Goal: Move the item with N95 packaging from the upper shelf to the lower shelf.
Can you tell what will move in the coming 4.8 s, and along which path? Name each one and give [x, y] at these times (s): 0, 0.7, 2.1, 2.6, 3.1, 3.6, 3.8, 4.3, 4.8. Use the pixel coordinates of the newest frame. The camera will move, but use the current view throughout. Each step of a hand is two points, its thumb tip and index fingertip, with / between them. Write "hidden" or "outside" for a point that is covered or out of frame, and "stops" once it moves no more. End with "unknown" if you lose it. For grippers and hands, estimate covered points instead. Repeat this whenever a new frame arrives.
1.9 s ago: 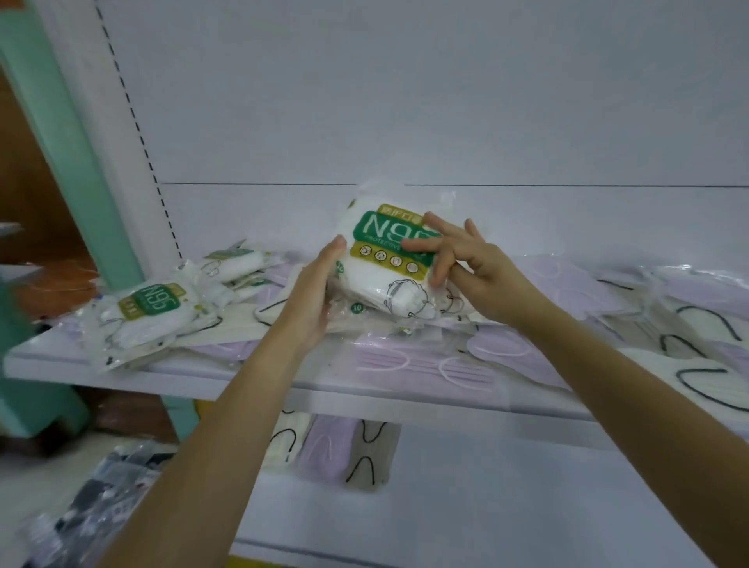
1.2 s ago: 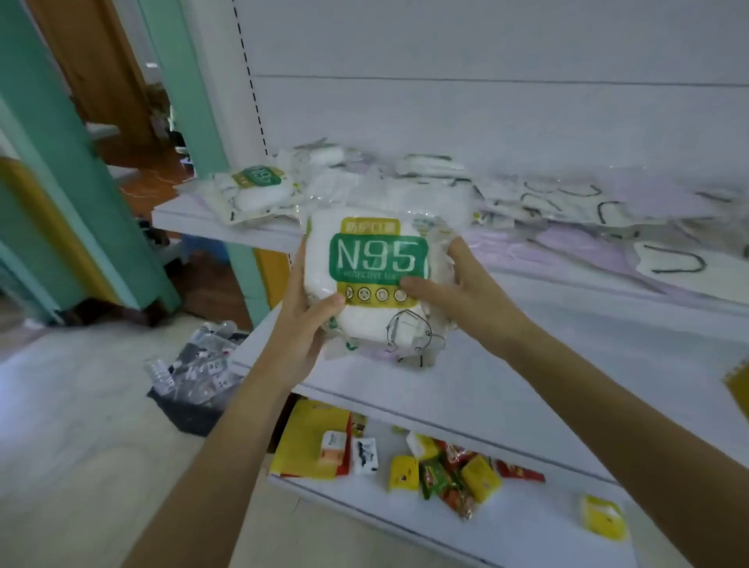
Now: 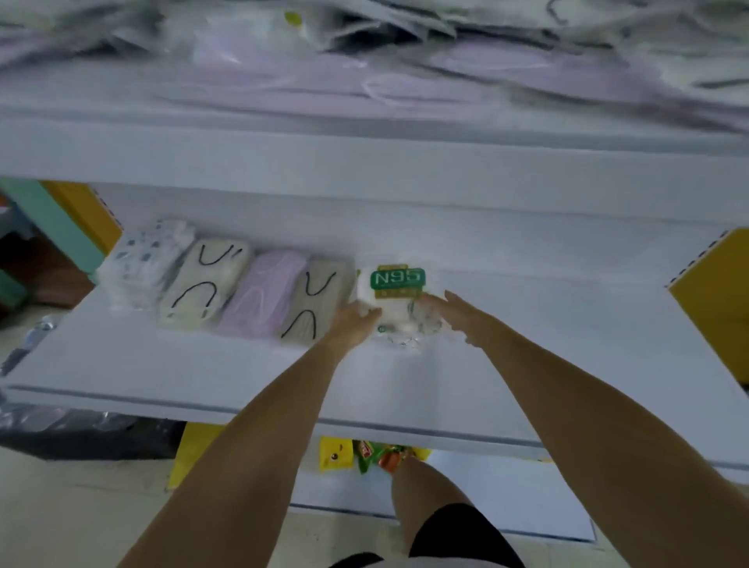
stack of N95 mask packs: [397, 297] [387, 273] [336, 284] stops
left hand: [387, 301]/[373, 306] [384, 322]/[368, 265] outside outside outside outside outside outside outside
right hand: [419, 285]/[441, 288] [405, 313]/[433, 272] outside outside outside outside outside outside outside

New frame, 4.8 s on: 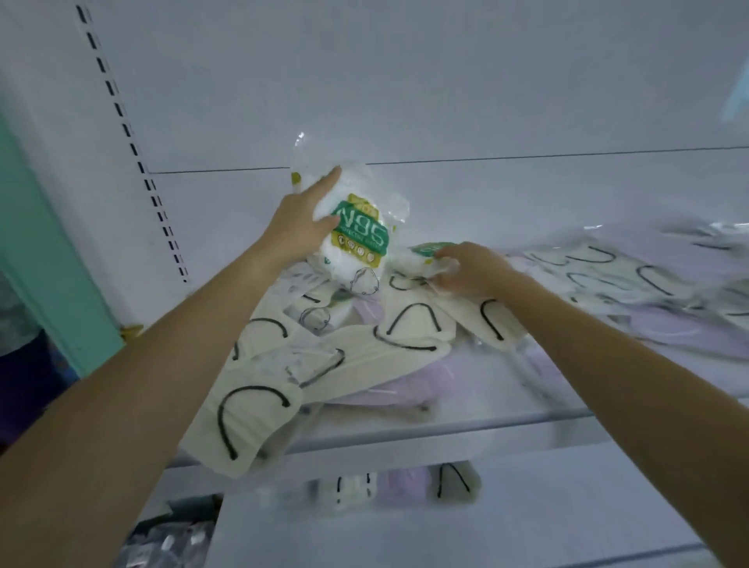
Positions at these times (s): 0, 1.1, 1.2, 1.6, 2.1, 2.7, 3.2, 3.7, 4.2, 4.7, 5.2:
bunch of N95 mask packs: [355, 238] [350, 226] [361, 222] [359, 194] [255, 261] [261, 272] [261, 278] [298, 216] [347, 226] [566, 266] outside
left hand: [337, 212]/[329, 162] [305, 194]/[313, 195] [287, 172]/[322, 196] [329, 189]/[320, 181] [239, 255]/[205, 249] [240, 270]/[216, 253] [243, 277]/[217, 265] [266, 232]/[237, 213] [318, 207]/[265, 213] [520, 281]/[456, 225] outside/[630, 546]
right hand: [432, 280]/[435, 263] [427, 211]/[411, 198] [430, 222]/[408, 213] [448, 195]/[420, 167] [314, 329]/[339, 298] [361, 300]/[360, 282] [358, 272]/[355, 268] [364, 233]/[342, 210] [394, 262]/[377, 229] [610, 300]/[551, 288] outside

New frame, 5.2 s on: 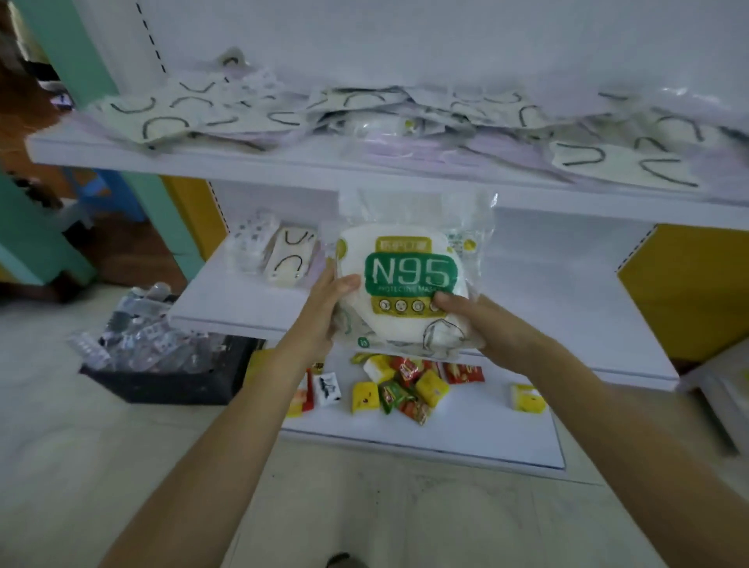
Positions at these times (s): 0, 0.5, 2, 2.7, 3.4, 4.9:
bunch of N95 mask packs: [406, 283] [420, 353] [429, 238] [433, 228] stops
left hand: [364, 280]/[362, 256] [400, 345]/[369, 334] [411, 286]/[405, 279] [411, 254]/[401, 241] [402, 259]/[392, 247] [395, 269]/[396, 246]
right hand: [430, 298]/[412, 284] [444, 366]/[427, 365] [436, 232]/[437, 240] [444, 225]/[446, 231] [435, 249]/[462, 217] [427, 301]/[425, 275]

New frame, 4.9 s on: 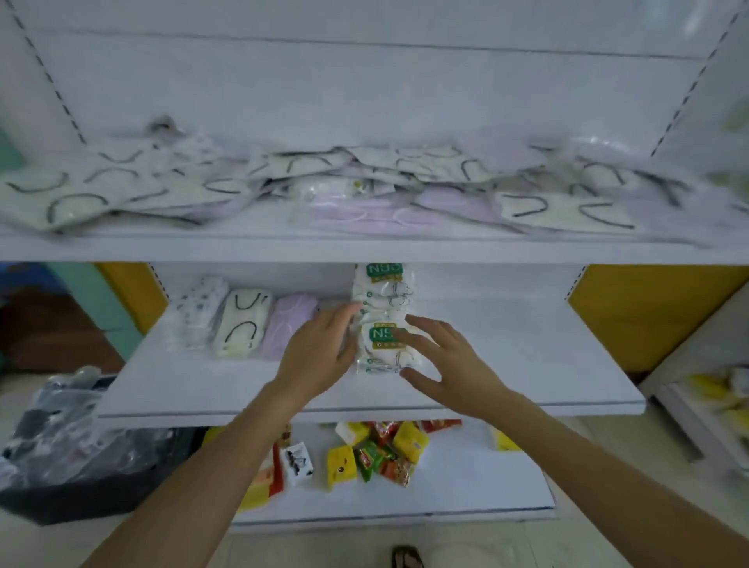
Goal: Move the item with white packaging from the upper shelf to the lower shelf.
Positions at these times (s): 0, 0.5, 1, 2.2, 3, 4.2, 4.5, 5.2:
bunch of white masks with black ear loops: [56, 199] [56, 199] [56, 199] outside outside outside [56, 170] [104, 187]
left hand: [359, 334]/[357, 306] [343, 183]/[350, 160] [282, 179]/[296, 170] outside outside outside outside [49, 195]/[53, 148]
right hand: [399, 367]/[393, 334] [457, 238]/[444, 221] [361, 138]/[352, 126] [36, 238]/[33, 180] outside/[15, 135] outside [110, 202]/[159, 185] [157, 188]/[145, 192]

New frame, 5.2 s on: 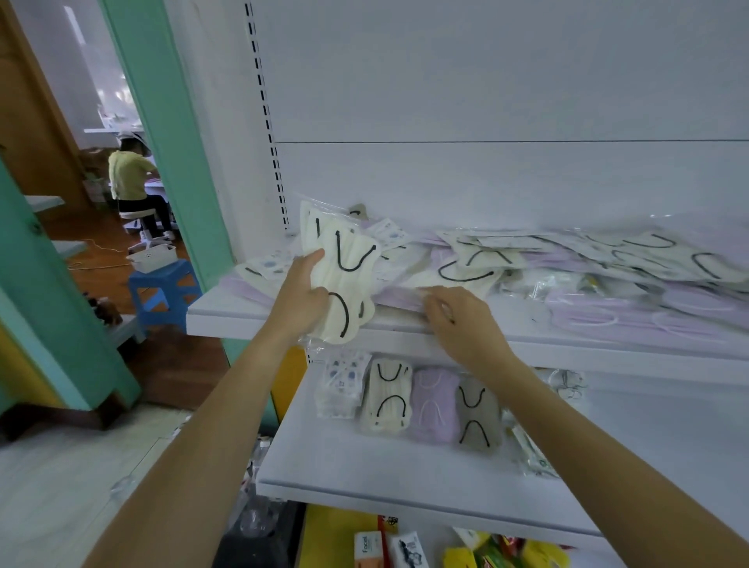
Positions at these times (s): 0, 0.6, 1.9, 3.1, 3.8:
bunch of white masks with black ear loops: [342, 279] [337, 283] [377, 272] [459, 241] [444, 245]
left hand: [318, 289]/[322, 249] [324, 291]/[314, 252] [372, 251]/[382, 263] [438, 243]/[441, 215] [428, 249]/[426, 224]
right hand: [429, 292]/[410, 293] [419, 272]/[423, 244] [430, 252]/[428, 262] [572, 204]/[563, 215] [512, 261]/[493, 242]

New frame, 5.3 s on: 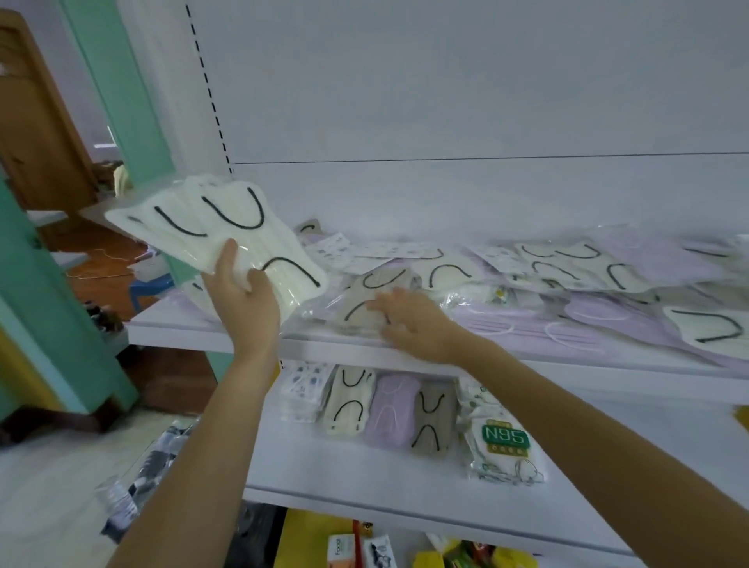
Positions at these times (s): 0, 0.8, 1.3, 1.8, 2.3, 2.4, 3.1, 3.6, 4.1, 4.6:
bunch of white masks with black ear loops: [246, 240] [404, 263] [485, 271] [501, 253] [524, 253] [522, 259] [470, 267] [320, 480] [363, 458] [351, 388]
left hand: [249, 274]/[230, 241] [398, 287]/[406, 271] [488, 277]/[448, 225] [495, 265]/[496, 244] [523, 253]/[508, 226] [521, 258]/[506, 231] [450, 288]/[430, 239] [304, 499]/[299, 459] [353, 492]/[345, 463] [334, 411]/[328, 386]
right hand: [378, 322]/[367, 300] [446, 290]/[431, 276] [564, 279]/[548, 278] [559, 271]/[545, 246] [607, 280]/[611, 285] [610, 292]/[608, 296] [505, 287]/[518, 244] [342, 510]/[337, 442] [379, 495]/[384, 455] [365, 418]/[368, 398]

